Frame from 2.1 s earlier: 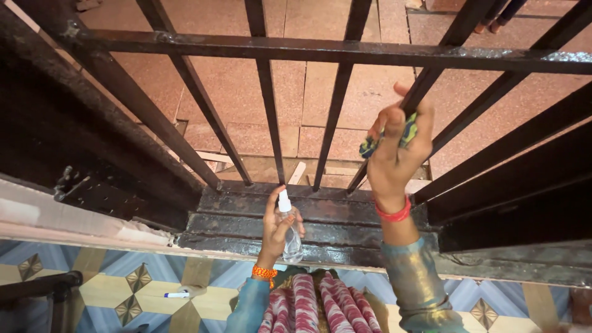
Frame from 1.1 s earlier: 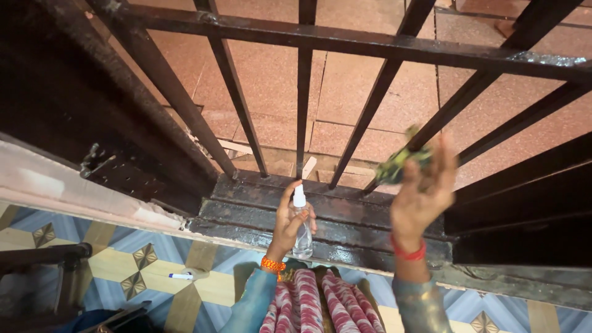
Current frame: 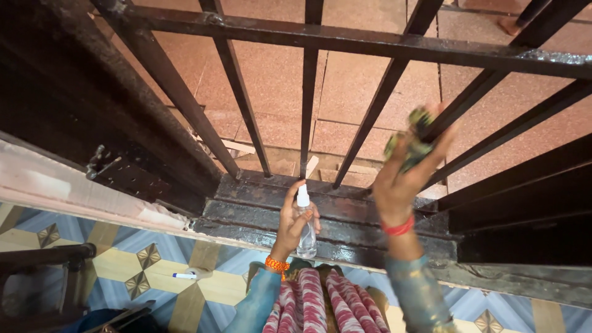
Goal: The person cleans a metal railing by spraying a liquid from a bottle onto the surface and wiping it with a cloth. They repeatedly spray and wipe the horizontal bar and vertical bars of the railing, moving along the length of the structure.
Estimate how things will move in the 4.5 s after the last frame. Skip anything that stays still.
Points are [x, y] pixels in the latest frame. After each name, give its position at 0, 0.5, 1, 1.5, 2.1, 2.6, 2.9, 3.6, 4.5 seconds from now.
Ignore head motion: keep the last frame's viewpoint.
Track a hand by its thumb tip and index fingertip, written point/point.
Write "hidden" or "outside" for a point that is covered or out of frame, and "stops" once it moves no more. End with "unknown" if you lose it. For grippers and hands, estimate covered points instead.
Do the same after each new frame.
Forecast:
clear spray bottle with white nozzle: [304, 221] [306, 223] [307, 223] [337, 222] [336, 191] [303, 160] [300, 143] [329, 150] [331, 141]
green and navy patterned cloth: [413, 137] [428, 120] [397, 149] [467, 94] [382, 166] [390, 157] [460, 82] [396, 152] [402, 154]
left hand: [312, 209]/[304, 181] [313, 209]/[305, 181] [314, 211]/[305, 182] [354, 220]/[349, 189] [355, 184]/[344, 148] [322, 144]/[295, 98] [321, 128]/[300, 77] [344, 135]/[337, 81] [346, 132]/[337, 73]
right hand: [407, 141]/[455, 123] [422, 122]/[457, 100] [391, 149]/[413, 129] [463, 76]/[483, 67] [378, 164]/[386, 158] [387, 150]/[400, 139] [459, 61]/[479, 38] [394, 150]/[402, 142] [402, 145]/[407, 147]

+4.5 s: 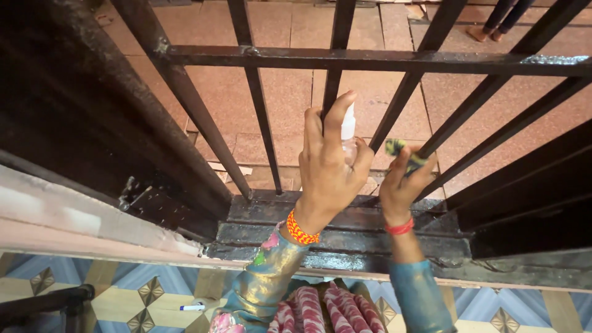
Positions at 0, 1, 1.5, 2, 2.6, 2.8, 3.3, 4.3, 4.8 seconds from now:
clear spray bottle with white nozzle: [346, 151] [340, 155] [340, 158] stops
green and navy patterned cloth: [405, 156] [366, 170] [385, 115] [356, 188] [390, 99] [387, 108] [367, 167] [366, 149] [369, 149]
left hand: [358, 141]/[348, 90] [356, 149]/[345, 96] [354, 152]/[347, 98] [355, 155]/[351, 102] [354, 160]/[353, 109] [354, 157]/[349, 105] [354, 160]/[350, 108] [354, 157]/[348, 110] [356, 157]/[350, 105]
right hand: [405, 148]/[409, 149] [342, 165]/[359, 138] [407, 103]/[385, 94] [354, 180]/[349, 164] [421, 71]/[392, 82] [420, 83]/[386, 93] [370, 157]/[357, 154] [368, 136]/[361, 136] [387, 138]/[364, 143]

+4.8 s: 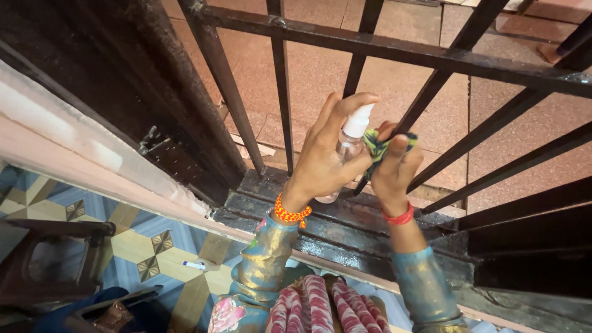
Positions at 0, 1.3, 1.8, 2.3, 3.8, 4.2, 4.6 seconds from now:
green and navy patterned cloth: [382, 148] [401, 119] [367, 173] [354, 189] [355, 185] [355, 187] [375, 154]
right hand: [402, 139]/[379, 141] [440, 92]/[398, 105] [378, 161]/[362, 157] [359, 177]/[361, 164] [362, 174]/[363, 157] [360, 176]/[360, 167] [399, 143]/[374, 144]

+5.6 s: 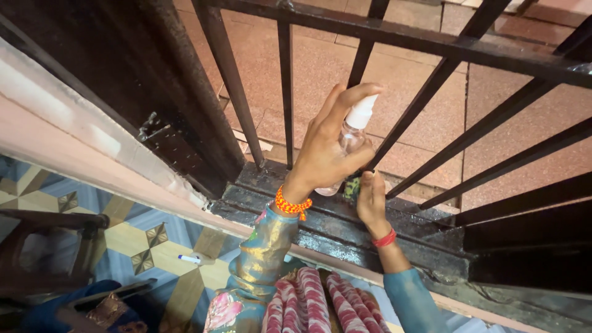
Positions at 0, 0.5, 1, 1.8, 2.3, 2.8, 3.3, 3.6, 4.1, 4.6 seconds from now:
green and navy patterned cloth: [353, 187] [404, 110] [365, 170] [397, 122] [377, 150] [352, 187] [382, 143] [382, 141] [351, 187] [368, 169]
right hand: [367, 173]/[357, 171] [442, 75]/[412, 89] [376, 153]/[372, 146] [439, 98]/[405, 100] [392, 136]/[380, 136] [358, 172]/[363, 156] [395, 127]/[381, 129] [403, 131]/[385, 129] [360, 172]/[364, 154] [386, 146]/[375, 140]

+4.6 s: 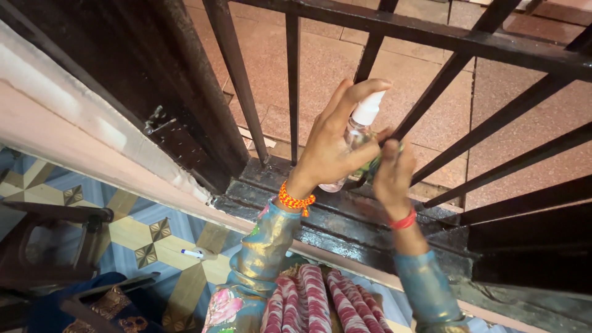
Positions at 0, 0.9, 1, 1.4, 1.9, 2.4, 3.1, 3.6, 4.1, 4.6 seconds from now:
green and navy patterned cloth: [373, 166] [354, 187] [355, 186] [396, 122] [357, 182] [369, 172] [371, 169] [356, 190] [396, 134] [368, 174]
left hand: [377, 138]/[382, 87] [370, 139]/[381, 88] [372, 143]/[382, 87] [373, 143]/[380, 90] [372, 143]/[382, 90] [368, 148]/[379, 91] [374, 147]/[379, 95] [372, 147]/[385, 95] [380, 147]/[381, 93] [375, 150]/[385, 91]
right hand: [392, 143]/[380, 138] [366, 171]/[362, 163] [372, 166]/[365, 163] [439, 105]/[409, 106] [369, 166]/[374, 148] [393, 156]/[378, 153] [388, 152]/[376, 147] [366, 173]/[374, 153] [423, 127]/[401, 121] [385, 157]/[377, 147]

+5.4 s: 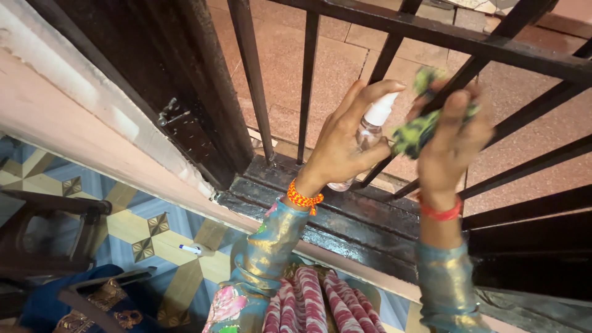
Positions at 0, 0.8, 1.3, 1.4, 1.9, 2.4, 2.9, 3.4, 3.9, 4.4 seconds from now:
green and navy patterned cloth: [422, 120] [372, 168] [355, 189] [354, 188] [426, 197] [461, 144] [452, 154] [401, 183] [493, 126] [492, 129]
right hand: [461, 93]/[434, 88] [387, 152]/[382, 145] [364, 172]/[369, 158] [364, 174]/[372, 158] [440, 206]/[440, 183] [522, 133]/[488, 112] [495, 147]/[460, 137] [429, 181]/[409, 165] [569, 112]/[511, 111] [570, 111]/[508, 111]

